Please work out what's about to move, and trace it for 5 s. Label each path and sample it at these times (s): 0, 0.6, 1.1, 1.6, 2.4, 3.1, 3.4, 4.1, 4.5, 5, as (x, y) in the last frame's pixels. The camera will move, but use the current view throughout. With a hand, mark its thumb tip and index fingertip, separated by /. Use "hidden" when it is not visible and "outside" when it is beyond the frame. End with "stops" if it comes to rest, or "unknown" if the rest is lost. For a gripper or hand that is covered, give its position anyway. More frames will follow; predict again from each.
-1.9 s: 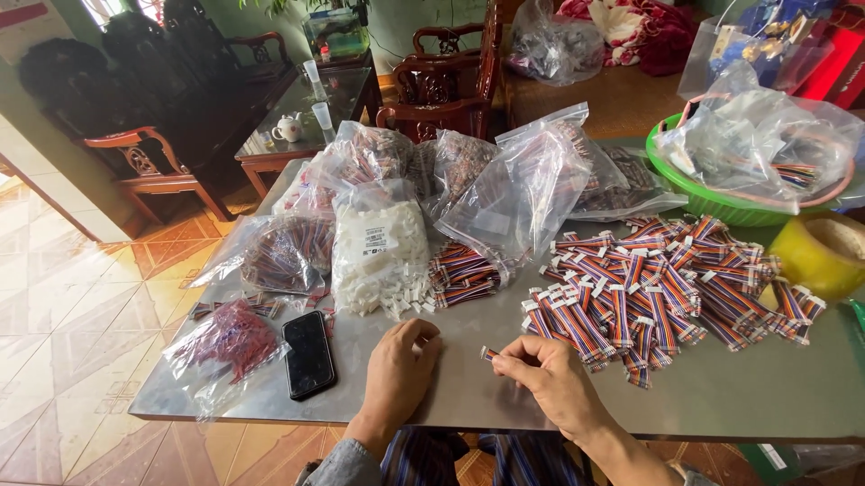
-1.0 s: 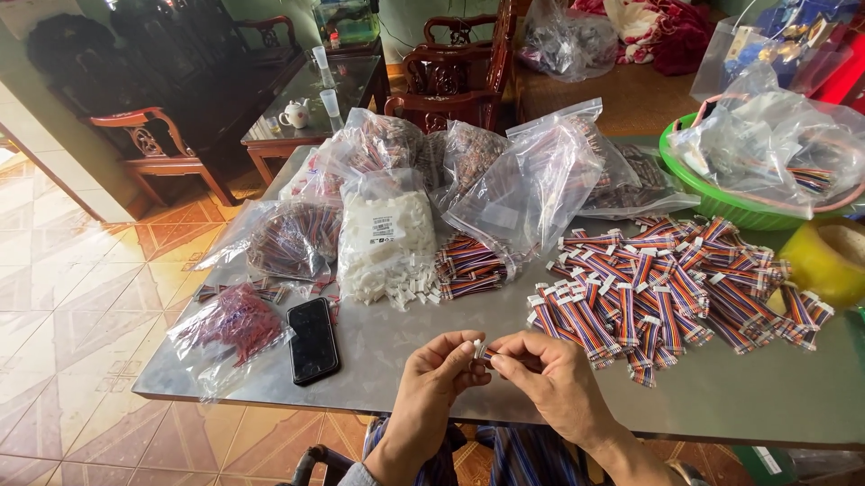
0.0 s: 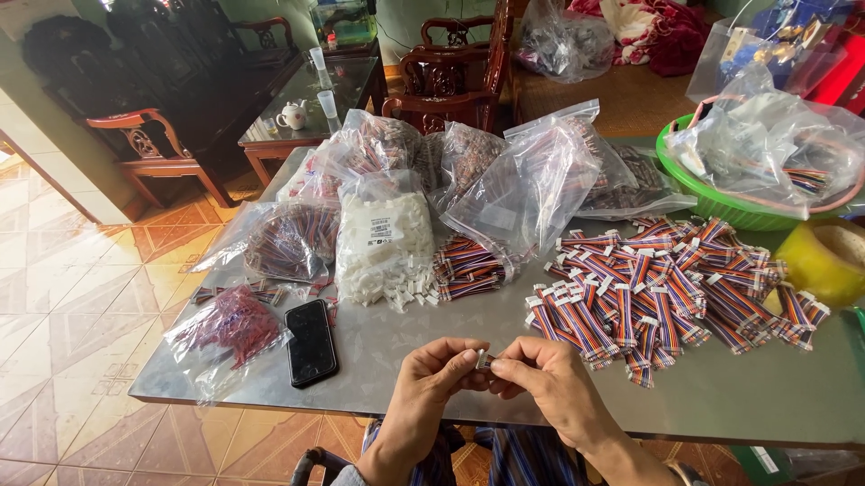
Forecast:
striped ribbon cable: (495, 362) (497, 361) (497, 362) (500, 364) (496, 354) (493, 360) (495, 358) (552, 331) (553, 316) hidden
small white connector housing: (482, 359) (484, 358) (484, 361) (485, 362) (483, 350) (483, 353) (502, 335) (538, 302) (534, 300) hidden
left hand: (476, 351)/(490, 349) (476, 362)/(487, 350) (477, 363)/(490, 356) (480, 362)/(491, 353) (479, 343)/(490, 356) (475, 346)/(479, 366) (482, 345)/(486, 364) (458, 305)/(454, 279) (444, 284)/(452, 287) (440, 298)/(441, 290)
right hand: (492, 364)/(493, 380) (499, 367)/(503, 381) (494, 365)/(491, 374) (493, 371)/(495, 380) (487, 358)/(487, 366) (479, 367)/(481, 379) (484, 361)/(486, 376) (553, 323)/(575, 299) (540, 327)/(562, 298) (520, 331)/(526, 328)

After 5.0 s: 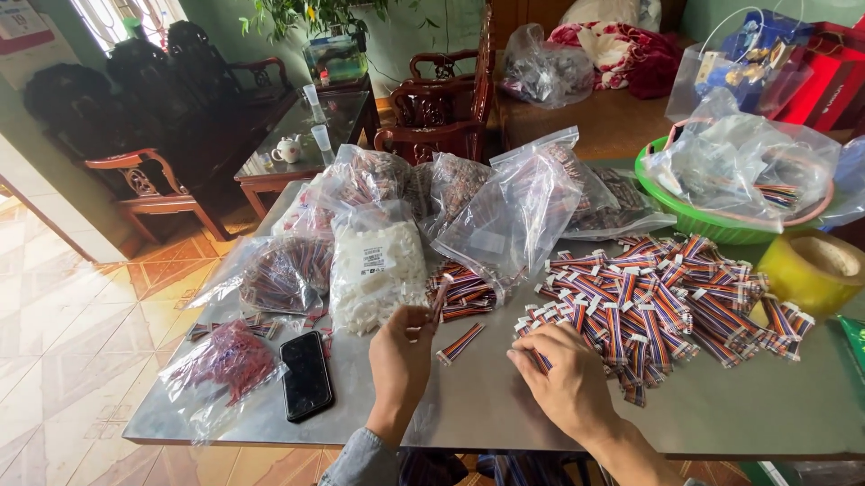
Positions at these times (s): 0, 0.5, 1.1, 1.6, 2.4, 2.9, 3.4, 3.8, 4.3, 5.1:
striped ribbon cable: (439, 301) (495, 354) (482, 413) (494, 422) (501, 362) (504, 361) (493, 369) (488, 375) (491, 381) (494, 385)
small white connector housing: hidden hidden hidden hidden hidden (414, 354) (435, 358) (472, 368) (478, 377) (481, 385)
left hand: (432, 324)/(433, 316) (488, 388)/(472, 342) (479, 382)/(477, 384) (485, 387)/(483, 395) (421, 334)/(422, 332) (415, 366)/(407, 338) (437, 371)/(440, 350) (466, 367)/(473, 357) (473, 374)/(482, 366) (478, 388)/(481, 375)
right hand: (511, 354)/(517, 351) (483, 379)/(483, 380) (468, 397)/(467, 405) (477, 402)/(485, 417) (500, 367)/(497, 374) (506, 367)/(503, 374) (493, 372)/(500, 390) (488, 380)/(481, 386) (493, 382)/(495, 400) (496, 387)/(500, 405)

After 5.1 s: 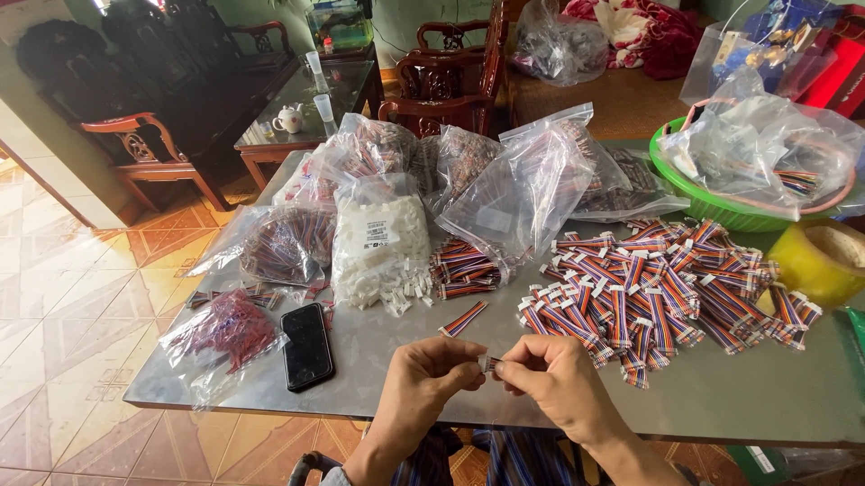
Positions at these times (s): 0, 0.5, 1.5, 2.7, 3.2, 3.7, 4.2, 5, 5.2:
right hand: (499, 366)/(502, 384) (497, 363)/(499, 379) (495, 365)/(494, 377) (490, 368)/(491, 378) (487, 374)/(496, 387) (485, 368)/(490, 382) (483, 375)/(491, 387) (484, 371)/(483, 380) (484, 368)/(481, 380)

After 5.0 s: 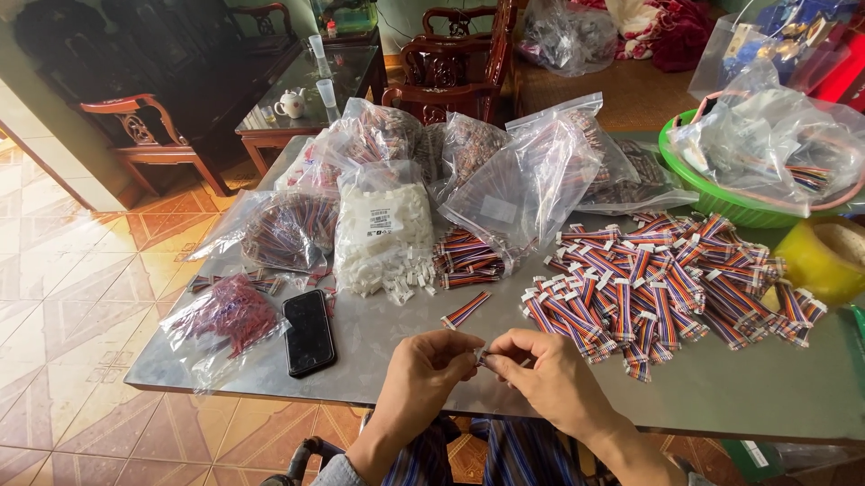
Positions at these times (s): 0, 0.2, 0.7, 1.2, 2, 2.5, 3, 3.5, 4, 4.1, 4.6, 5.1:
striped ribbon cable: (493, 356) (492, 358) (494, 375) (487, 365) (546, 327) (537, 316) stops
striped ribbon cable: (466, 309) (466, 309) (466, 309) (466, 309) (473, 309) (478, 302) (499, 339) (486, 385) (497, 391) (497, 387) (500, 339) (498, 340)
small white connector housing: (481, 354) (478, 353) (477, 355) (500, 331) (532, 297) (516, 300) stops
left hand: (475, 357)/(486, 349) (474, 345)/(482, 357) (471, 344)/(471, 367) (474, 346)/(473, 367) (464, 331)/(465, 322) (456, 328)/(460, 296) (488, 369)/(471, 322) (483, 349)/(481, 354) (493, 355)/(489, 362) (487, 347)/(484, 356) (438, 309)/(440, 289) (437, 305)/(432, 300)
right hand: (487, 362)/(486, 370) (488, 358)/(484, 370) (480, 355)/(475, 370) (476, 362)/(473, 376) (549, 310)/(558, 310) (508, 335)/(510, 327) (490, 344)/(493, 345) (471, 364)/(466, 365) (475, 366)/(481, 381) (477, 359)/(486, 380) (496, 343)/(491, 349) (494, 344)/(493, 354)

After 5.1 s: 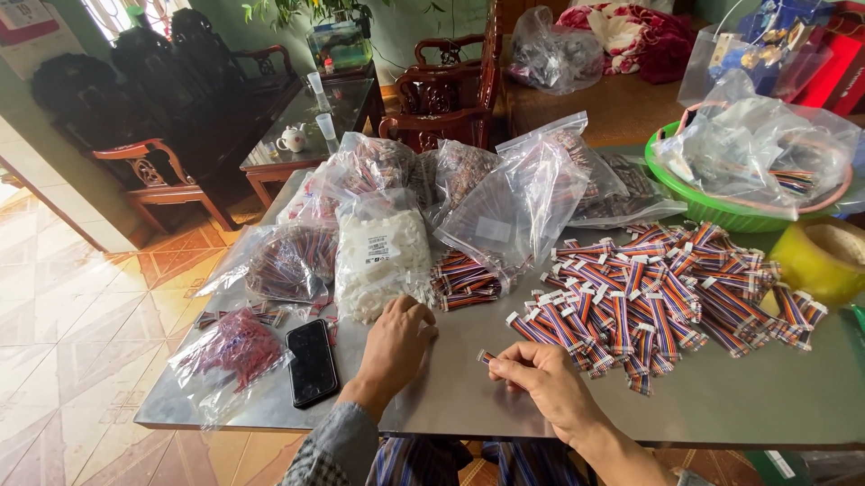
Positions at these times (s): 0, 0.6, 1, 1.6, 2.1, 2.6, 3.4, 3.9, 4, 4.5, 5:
striped ribbon cable: (493, 360) (490, 367) (490, 368) (496, 374) (492, 374) (493, 375) (494, 373) (492, 377) (502, 388) (487, 374) (483, 379)
left hand: (435, 328)/(430, 323) (470, 355)/(477, 349) (472, 357)/(480, 352) (477, 368)/(485, 359) (475, 374)/(483, 368) (476, 374)/(485, 365) (476, 371)/(482, 365) (472, 376)/(483, 365) (473, 374)/(483, 364) (465, 362)/(479, 361) (472, 366)/(472, 389)
right hand: (492, 364)/(491, 374) (493, 372)/(488, 377) (494, 371)/(491, 380) (495, 375)/(496, 390) (492, 379)/(489, 387) (489, 379)/(490, 386) (486, 383)/(488, 390) (486, 375)/(487, 385) (488, 372)/(487, 382) (481, 377)/(483, 391) (478, 379)/(474, 392)

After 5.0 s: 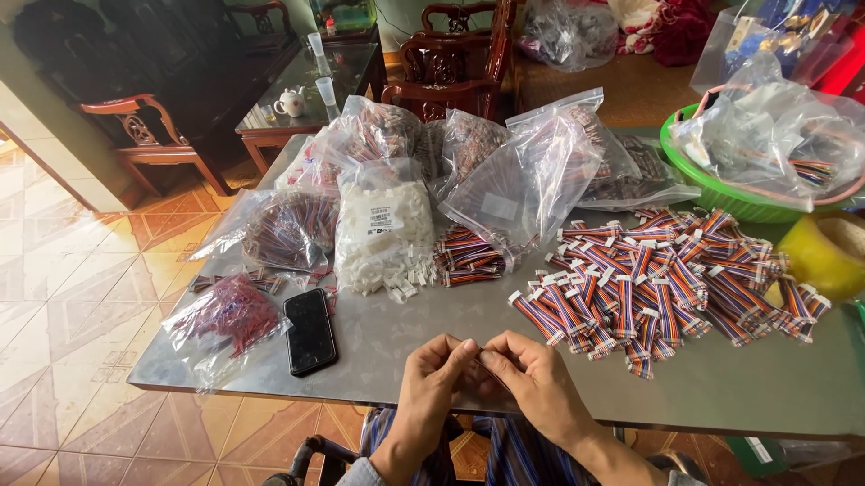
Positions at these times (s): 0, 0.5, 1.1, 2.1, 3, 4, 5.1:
striped ribbon cable: (487, 355) (487, 355) (519, 338) (534, 319) stops
small white connector housing: hidden hidden (503, 327) (512, 300) stops
striped ribbon cable: hidden hidden hidden (487, 308) (493, 355) (491, 393) (492, 337)
left hand: (475, 342)/(474, 365) (474, 342)/(473, 365) (455, 291)/(455, 275) (484, 334)/(477, 304) (482, 376)/(478, 335) (494, 355)/(487, 364) (421, 289)/(412, 291)
right hand: (481, 355)/(476, 368) (473, 359)/(470, 370) (503, 334)/(504, 353) (530, 310)/(542, 295) (487, 346)/(486, 347) (472, 364)/(484, 384) (490, 343)/(487, 350)

